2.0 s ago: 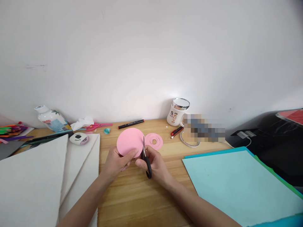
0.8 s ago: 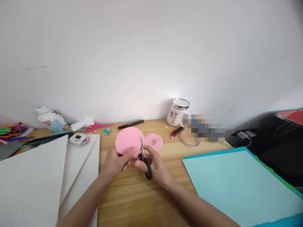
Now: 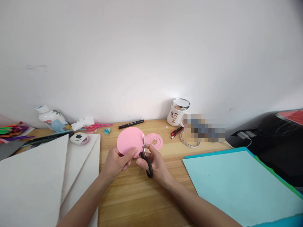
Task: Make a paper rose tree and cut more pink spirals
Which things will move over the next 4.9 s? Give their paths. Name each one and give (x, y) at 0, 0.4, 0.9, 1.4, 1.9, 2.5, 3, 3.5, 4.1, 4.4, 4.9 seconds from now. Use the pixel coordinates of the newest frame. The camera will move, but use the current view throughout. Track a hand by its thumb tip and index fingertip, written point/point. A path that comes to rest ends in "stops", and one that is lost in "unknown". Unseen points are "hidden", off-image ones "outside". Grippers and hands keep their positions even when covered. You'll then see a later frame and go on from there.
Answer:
left hand: (137, 150)/(127, 165) (136, 148)/(128, 163) (138, 151)/(127, 163) (137, 150)/(128, 162) (137, 151)/(129, 162) (136, 150)/(128, 162) (137, 150)/(133, 160) (138, 150)/(133, 160) (136, 150)/(127, 163) (136, 149)/(127, 163) (136, 150)/(131, 161)
right hand: (136, 162)/(140, 150) (136, 160)/(140, 151) (134, 163)/(141, 148) (134, 166)/(140, 151) (134, 165)/(141, 152) (136, 162)/(141, 155) (134, 166)/(136, 158) (133, 166)/(140, 148) (134, 164)/(139, 150) stops

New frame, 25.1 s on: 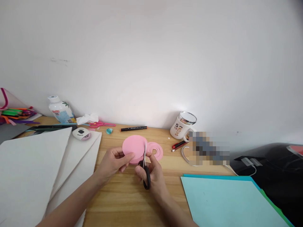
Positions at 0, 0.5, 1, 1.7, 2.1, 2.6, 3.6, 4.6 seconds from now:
right hand: (134, 168)/(141, 158) (133, 169)/(140, 158) (135, 169)/(141, 157) (134, 168)/(141, 158) (132, 171)/(139, 159) (133, 170)/(140, 157) (132, 173)/(139, 159) (132, 171)/(137, 165)

